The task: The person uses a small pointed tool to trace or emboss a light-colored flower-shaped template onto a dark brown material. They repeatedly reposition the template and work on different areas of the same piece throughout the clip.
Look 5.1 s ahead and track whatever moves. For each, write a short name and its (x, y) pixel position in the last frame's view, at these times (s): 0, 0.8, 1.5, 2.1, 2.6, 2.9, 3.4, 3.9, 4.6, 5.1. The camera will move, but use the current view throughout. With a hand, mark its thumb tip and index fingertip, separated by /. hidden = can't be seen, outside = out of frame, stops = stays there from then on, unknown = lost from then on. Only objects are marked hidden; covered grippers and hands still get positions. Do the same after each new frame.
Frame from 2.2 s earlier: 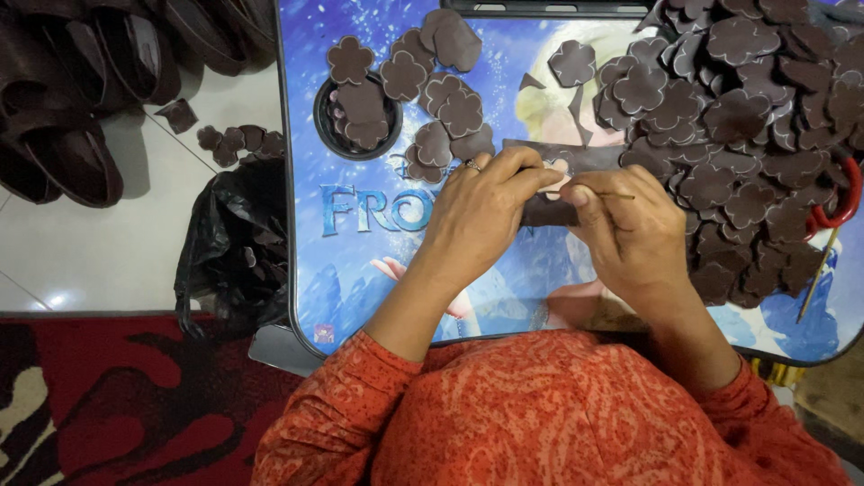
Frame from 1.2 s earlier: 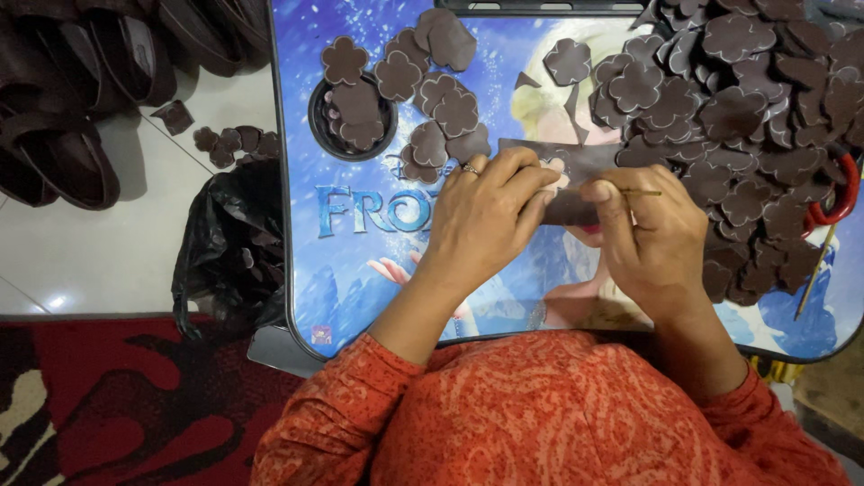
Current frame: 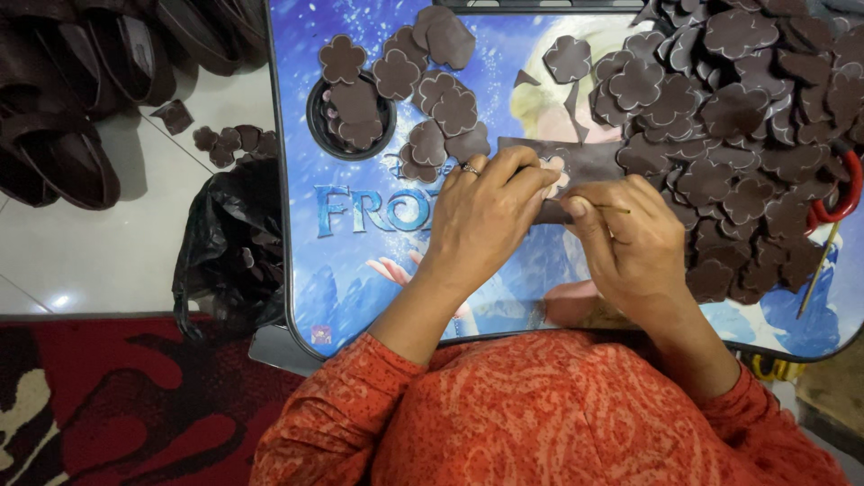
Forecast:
light pink flower template: (552, 175) (551, 175) (552, 175) (551, 183) (514, 158) (517, 160) (539, 190) (561, 245) (554, 234) (567, 229)
thin yellowish tracing tool: (601, 207) (628, 189) (624, 192) (634, 169) (579, 170) (585, 161) (706, 224) (582, 259) (588, 233) (605, 231)
small brown leather piece: hidden hidden hidden (555, 169) (550, 171) (550, 173) (652, 236) hidden hidden hidden
small brown leather piece: (454, 111) (454, 111) (454, 111) (454, 111) (454, 111) (454, 111) (454, 111) (454, 111) (454, 111) (441, 87)
left hand: (543, 191)/(551, 176) (542, 193)/(551, 178) (542, 193)/(551, 178) (535, 183)/(532, 166) (493, 159)/(489, 148) (499, 163)/(495, 152) (523, 187)/(521, 175) (553, 244)/(552, 232) (464, 120)/(456, 109) (471, 110)/(441, 87)
right hand: (571, 199)/(574, 204) (599, 179)/(599, 187) (595, 182)/(597, 187) (658, 174)/(633, 173) (553, 191)/(572, 156) (549, 190)/(574, 158) (681, 229)/(680, 204) (558, 259)/(562, 244) (563, 247)/(557, 237) (582, 234)/(572, 226)

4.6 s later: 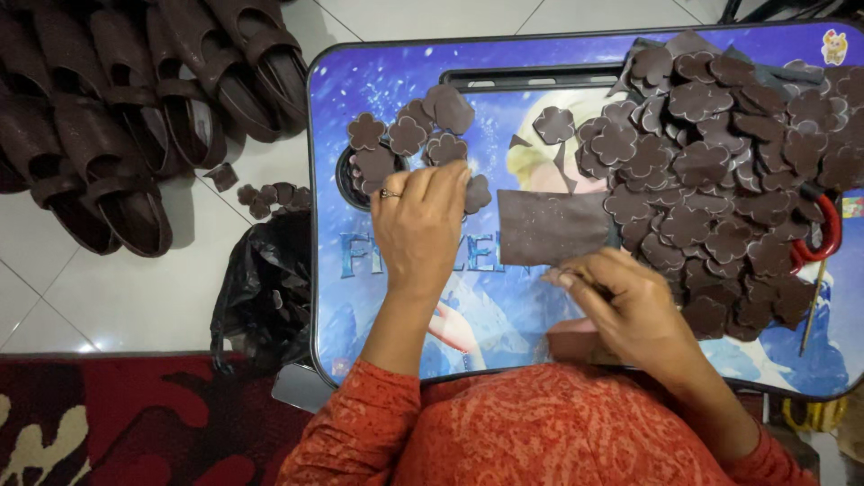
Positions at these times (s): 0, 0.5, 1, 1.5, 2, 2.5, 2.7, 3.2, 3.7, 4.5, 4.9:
light pink flower template: (553, 275) (565, 270) (565, 271) (604, 244) (588, 226) (542, 233) stops
thin yellowish tracing tool: (585, 274) (600, 271) (600, 273) (652, 249) (647, 218) (578, 204) (574, 204) (568, 209) (566, 212) (601, 242) (579, 242)
small brown leather piece: (445, 151) (446, 151) (432, 152) (522, 225) (537, 228) (536, 231) stops
left hand: (468, 177)/(461, 168) (474, 168)/(448, 150) (438, 165)/(438, 168) (522, 212)/(509, 213) (527, 246)/(522, 211) (529, 253)/(522, 219) (517, 248)/(521, 217) (516, 242)/(519, 217) (513, 234)/(517, 217) (528, 239)/(524, 219) (528, 240)/(523, 220)
right hand: (562, 287)/(557, 277) (579, 274)/(570, 267) (580, 277)/(572, 269) (621, 246)/(612, 237) (603, 225)/(603, 208) (552, 223)/(550, 218) (549, 223)/(548, 212) (549, 222)/(549, 206) (549, 224)/(549, 208) (579, 246)/(584, 226) (561, 246)/(565, 224)

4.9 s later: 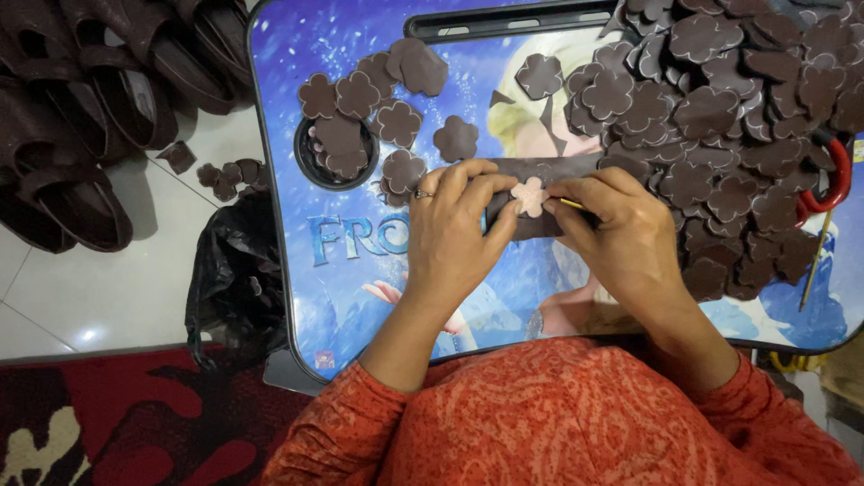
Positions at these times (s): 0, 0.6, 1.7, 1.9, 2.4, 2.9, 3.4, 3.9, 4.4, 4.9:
thin yellowish tracing tool: (570, 204) (573, 207) (574, 220) (573, 220) (574, 219) (571, 218) (597, 205) (578, 215) (571, 217) (568, 222)
left hand: (515, 205)/(509, 184) (515, 210)/(508, 186) (515, 228)/(506, 205) (515, 227)/(506, 202) (516, 225)/(506, 202) (522, 224)/(524, 198) (518, 252)/(530, 205) (524, 252)/(530, 216) stops
right hand: (550, 209)/(555, 186) (552, 210)/(557, 189) (553, 218)/(557, 194) (553, 220)/(555, 194) (557, 217)/(555, 193) (556, 217)/(556, 196) (601, 195)/(583, 195) (548, 207)/(542, 207) (540, 212)/(539, 210) (540, 217)/(539, 214)

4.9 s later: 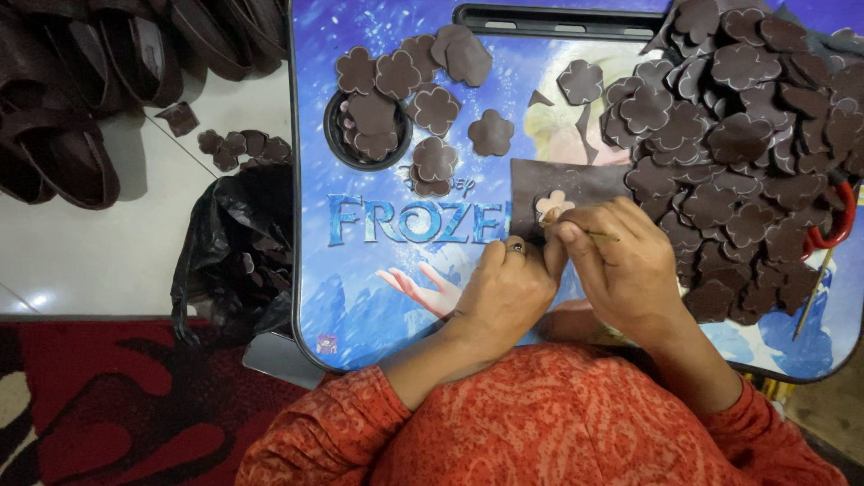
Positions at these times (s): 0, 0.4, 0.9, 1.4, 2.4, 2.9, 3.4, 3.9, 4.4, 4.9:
thin yellowish tracing tool: (590, 232) (588, 215) (600, 210) (617, 205) (625, 217) (625, 225) (617, 229) (620, 228) (618, 230) (612, 242)
left hand: (538, 260)/(545, 224) (537, 261)/(548, 219) (534, 256)/(554, 207) (536, 254)/(557, 205) (530, 256)/(556, 206) (542, 235)/(558, 207) (546, 222)/(550, 220) (542, 221)/(551, 216) (539, 219)/(556, 210) (538, 220)/(557, 207)
right hand: (563, 224)/(562, 222) (568, 206)/(564, 205) (577, 200)/(579, 203) (587, 193)/(592, 194) (597, 203)/(598, 203) (599, 214)/(605, 215) (593, 219)/(598, 222) (594, 218)/(599, 221) (593, 219)/(600, 222) (584, 233)/(589, 236)

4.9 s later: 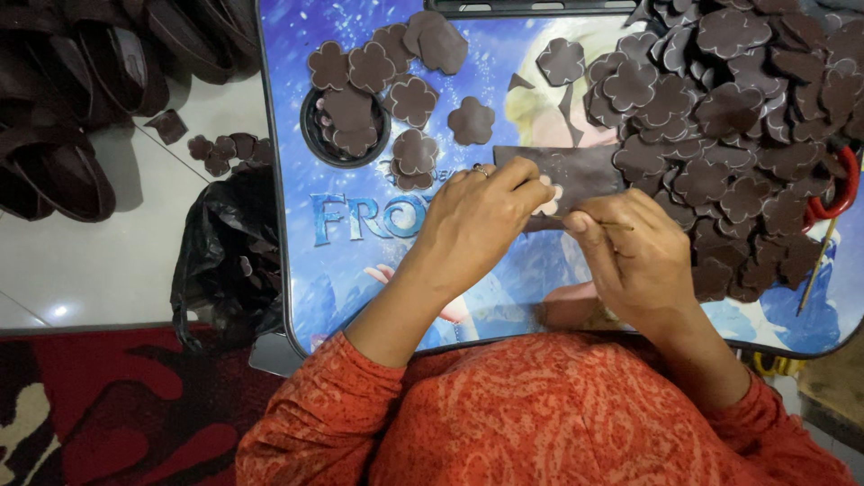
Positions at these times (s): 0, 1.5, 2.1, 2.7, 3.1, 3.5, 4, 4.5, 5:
light pink flower template: (547, 196) (544, 198) (545, 198) (546, 192) (545, 192) (547, 198) (506, 187) (507, 174) (533, 199)
thin yellowish tracing tool: (602, 223) (590, 226) (594, 223) (634, 210) (628, 203) (638, 211) (618, 187) (564, 180) (709, 209)
small brown leather piece: (549, 198) (549, 198) (549, 198) (549, 198) (549, 198) (549, 198) (549, 198) (543, 200) (696, 233)
left hand: (527, 205)/(545, 191) (540, 200)/(540, 194) (534, 201)/(540, 193) (530, 218)/(547, 193) (528, 219)/(546, 190) (536, 213)/(547, 171) (517, 188)/(512, 175) (495, 167)/(492, 157) (528, 194)/(525, 182)
right hand: (573, 216)/(579, 218) (563, 220)/(568, 215) (567, 215)/(570, 213) (602, 199)/(600, 206) (596, 190)/(602, 193) (604, 199)/(602, 206) (618, 197)/(606, 182) (539, 214)/(560, 178) (683, 238)/(696, 217)

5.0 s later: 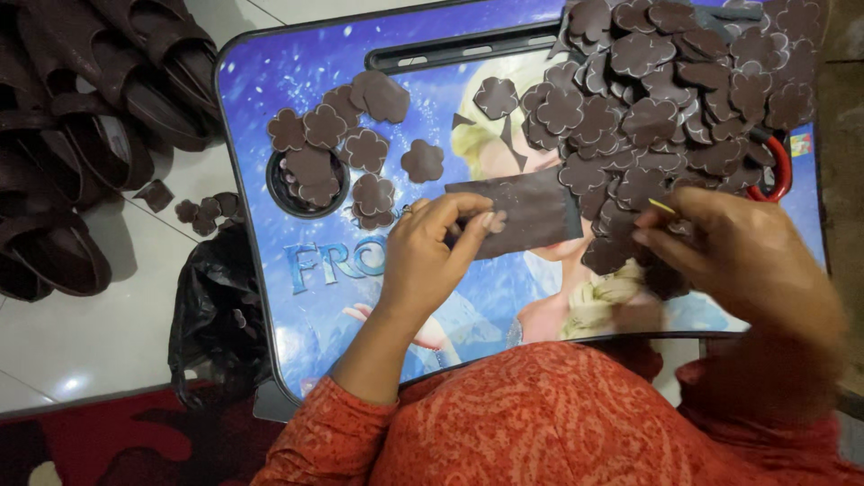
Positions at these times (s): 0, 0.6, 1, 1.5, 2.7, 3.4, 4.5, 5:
light pink flower template: (493, 221) (493, 210) (494, 205) (521, 191) (498, 200) (499, 192) hidden hidden
thin yellowish tracing tool: (663, 208) (532, 191) (531, 188) (564, 183) (534, 193) (544, 186) (523, 200) (498, 116)
rectangular dark brown leather sheet: (516, 213) (516, 213) (516, 213) (516, 213) (516, 213) (516, 213) (509, 221) (488, 175)
small brown leather flower piece: (423, 161) (423, 161) (426, 151) (482, 193) (487, 200) (487, 195) (499, 186) hidden
left hand: (487, 217)/(482, 207) (460, 185)/(447, 160) (435, 168)/(417, 138) (486, 194)/(477, 178) (480, 209)/(484, 184) (481, 202)/(484, 179) (489, 192)/(476, 176) (460, 142)/(448, 135)
right hand: (643, 238)/(653, 217) (514, 215)/(514, 202) (510, 210)/(514, 194) (534, 194)/(534, 195) (511, 197)/(517, 186) (512, 186)/(517, 176) (529, 207)/(527, 172) (500, 127)/(517, 115)

